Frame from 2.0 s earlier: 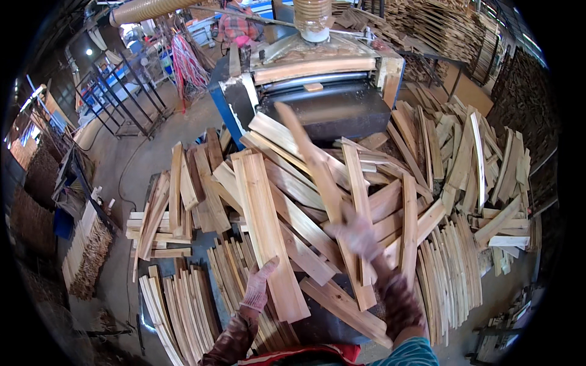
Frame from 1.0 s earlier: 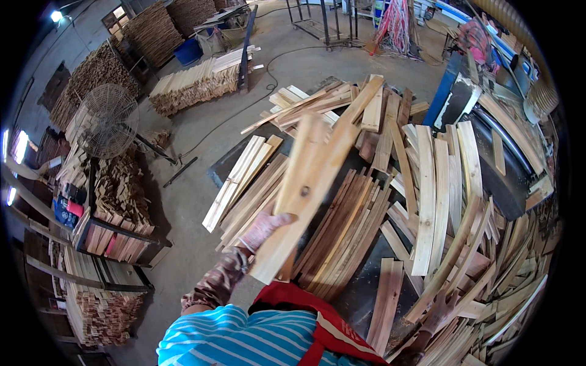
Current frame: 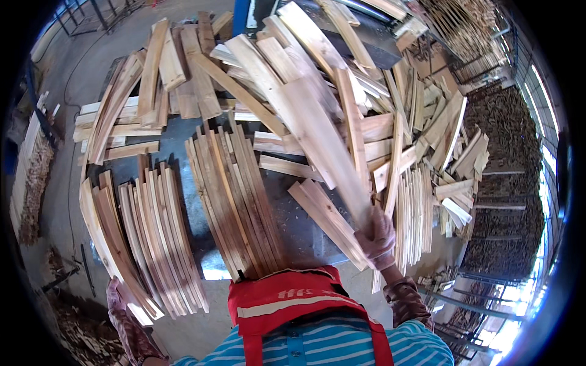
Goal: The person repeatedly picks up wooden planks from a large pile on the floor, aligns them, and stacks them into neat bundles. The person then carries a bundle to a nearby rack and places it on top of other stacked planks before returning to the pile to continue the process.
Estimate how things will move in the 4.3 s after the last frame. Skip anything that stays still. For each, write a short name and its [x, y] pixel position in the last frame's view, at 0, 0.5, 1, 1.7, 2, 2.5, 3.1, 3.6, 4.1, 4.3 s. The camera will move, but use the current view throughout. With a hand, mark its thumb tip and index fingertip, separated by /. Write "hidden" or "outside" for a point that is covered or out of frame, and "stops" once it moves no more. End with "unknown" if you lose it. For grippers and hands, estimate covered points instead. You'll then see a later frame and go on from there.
wide pale knotted planks: [114, 247] [137, 262] stops
pale pinkish plank: [331, 156] [292, 211] [269, 199] [277, 182] [277, 169] [303, 154] [306, 104] [295, 81] hidden hidden
long cream plank: [270, 91] [270, 91] [293, 117] [265, 165] [275, 151] [292, 138] [297, 92] [290, 72] [298, 117] [298, 117]
long honey-colored plank: [353, 128] [353, 128] [353, 128] [359, 134] [351, 161] [318, 179] [320, 141] [313, 117] [319, 125] [319, 125]
tan knotted plank: [395, 165] [395, 165] [395, 165] [395, 165] [395, 165] [395, 160] [403, 155] [396, 160] [386, 133] [297, 115]
left hand: [113, 278]/[118, 275] [140, 230]/[134, 216] [279, 220]/[279, 205] [273, 188]/[277, 180] [287, 199]/[286, 193] [299, 199]/[297, 194] [302, 154]/[299, 147] [309, 133]/[286, 113] [354, 202]/[344, 164] [305, 209]/[280, 158]
right hand: [360, 234]/[375, 208] [327, 271]/[336, 249] [320, 194]/[337, 169] [338, 199]/[352, 178] [345, 228]/[343, 210] [368, 178]/[385, 171] [390, 174]/[390, 176] [385, 169]/[392, 171] [354, 213]/[366, 190] [327, 215]/[339, 187]

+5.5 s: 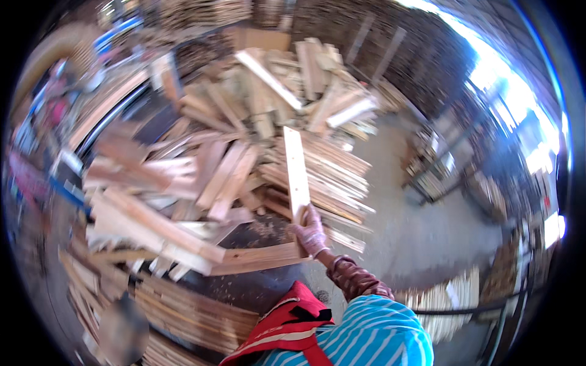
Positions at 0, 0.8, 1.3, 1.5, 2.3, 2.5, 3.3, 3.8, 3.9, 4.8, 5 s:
short cream plank: [297, 183] [428, 261] hidden hidden hidden hidden hidden hidden hidden hidden hidden
reddish-brown planks: hidden hidden hidden hidden [137, 200] [131, 195] [128, 231] [264, 224] [273, 225] [280, 202] [276, 190]
narrow reddish plank: [320, 229] [320, 229] [320, 229] [320, 229] [320, 229] [320, 229] [320, 229] [300, 220] [299, 223] [285, 201] [283, 189]
left hand: [130, 344]/[121, 337] [217, 218]/[204, 207] [171, 337]/[158, 330] [202, 350]/[180, 339] [181, 320]/[168, 310] [174, 255]/[174, 247] [176, 269]/[167, 264] [279, 272]/[271, 261] [288, 269]/[280, 261] [309, 226]/[310, 229] [298, 223]/[297, 222]
right hand: [292, 224]/[308, 205] [411, 263]/[409, 264] [414, 255]/[414, 255] [317, 258]/[312, 254] [169, 202]/[170, 194] [186, 241]/[176, 227] [181, 269]/[175, 251] [333, 247]/[338, 229] [334, 245]/[338, 231] [316, 220]/[317, 203] [294, 213]/[292, 195]

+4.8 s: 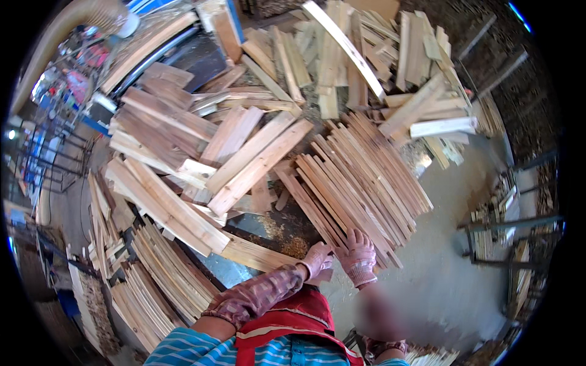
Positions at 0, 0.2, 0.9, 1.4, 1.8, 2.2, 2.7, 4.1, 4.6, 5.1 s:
reddish-brown planks: [309, 210] [306, 202] [288, 229] hidden hidden hidden hidden hidden hidden hidden
narrow reddish plank: [320, 209] [324, 195] hidden hidden hidden hidden hidden hidden hidden hidden
brown streaked plank: hidden hidden [155, 143] [155, 175] [156, 171] [150, 175] [142, 179] stops
bunch of wide brown planks: hidden hidden hidden hidden hidden [143, 165] [144, 192] [142, 208] [143, 203] [145, 207]
left hand: [331, 246]/[332, 248] [315, 244]/[316, 242] [174, 253]/[180, 245] [169, 209]/[176, 202] [176, 202]/[183, 199] [168, 192]/[178, 181] [144, 198]/[151, 191] [147, 222]/[150, 215] [157, 225]/[154, 215] [160, 227]/[157, 217]
right hand: [339, 249]/[352, 231] [319, 230]/[329, 208] [173, 174]/[180, 152] [201, 136]/[213, 105] [202, 119]/[208, 110] [188, 175]/[189, 148] [177, 140]/[181, 109] [163, 211]/[169, 187] [195, 144]/[202, 119] [183, 109]/[192, 83]

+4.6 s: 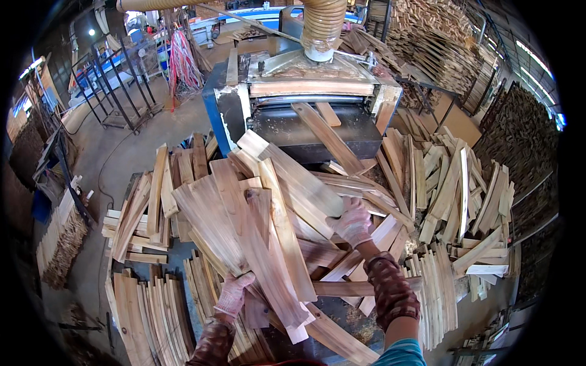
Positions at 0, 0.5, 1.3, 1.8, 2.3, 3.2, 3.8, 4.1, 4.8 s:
bunch of wide brown planks: [243, 242] [240, 247] [269, 248] [200, 298] [181, 318] [199, 335] hidden hidden hidden
large bundle of planks: [167, 318] [167, 318] [167, 318] [167, 318] [167, 318] [188, 331] [193, 329] [188, 327] [185, 326]
left hand: [254, 276]/[246, 259] [256, 278]/[246, 262] [281, 292]/[272, 277] [217, 328]/[204, 310] [195, 344]/[175, 336] outside/[161, 365] [163, 333]/[156, 334] [149, 324]/[158, 327] [150, 324]/[155, 325]
right hand: [331, 219]/[347, 199] [330, 176]/[347, 156] [295, 312]/[298, 291] [254, 337]/[258, 316] [201, 351]/[208, 327] [219, 356]/[226, 347] [210, 347]/[216, 342] [210, 343]/[223, 338] [199, 347]/[215, 340]

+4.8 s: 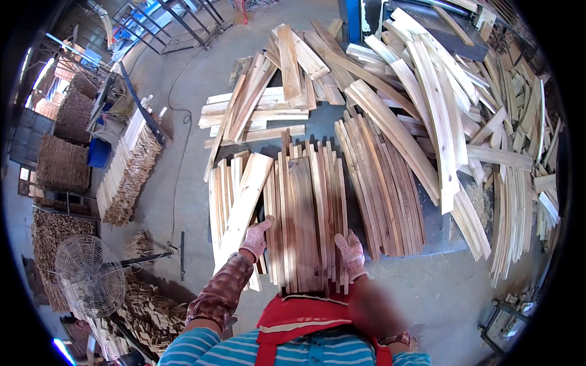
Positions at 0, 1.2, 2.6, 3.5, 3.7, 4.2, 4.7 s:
large bundle of planks: [307, 220] [306, 211] [306, 212] [308, 211] [315, 187] [315, 206] [242, 256]
left hand: [269, 221]/[271, 223] [277, 212]/[269, 206] [277, 213]/[264, 206] [272, 221]/[275, 211] [259, 214]/[262, 190] [284, 274]/[263, 238] [276, 327]/[244, 308]
right hand: [336, 237]/[347, 230] [296, 234]/[304, 207] [323, 216]/[356, 198] [337, 224]/[343, 214] [351, 216]/[358, 202] unknown

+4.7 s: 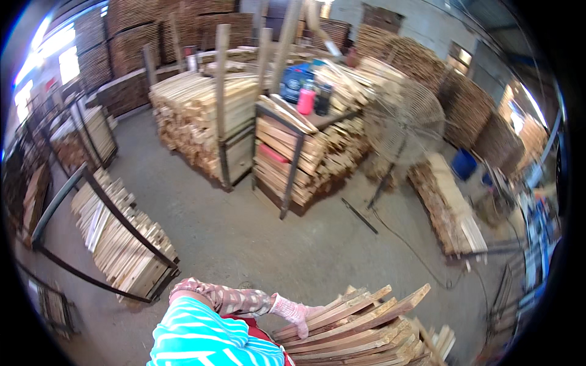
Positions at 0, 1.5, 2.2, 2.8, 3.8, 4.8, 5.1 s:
large bundle of planks: [362, 334] [132, 129] [119, 103] [130, 85] [97, 84] [93, 98] [93, 102]
left hand: [304, 339]/[330, 315] [126, 142]/[126, 143] [116, 111]/[115, 111] [119, 92]/[120, 93] [93, 85]/[91, 88] [86, 103]/[86, 107] [85, 107]/[85, 110]

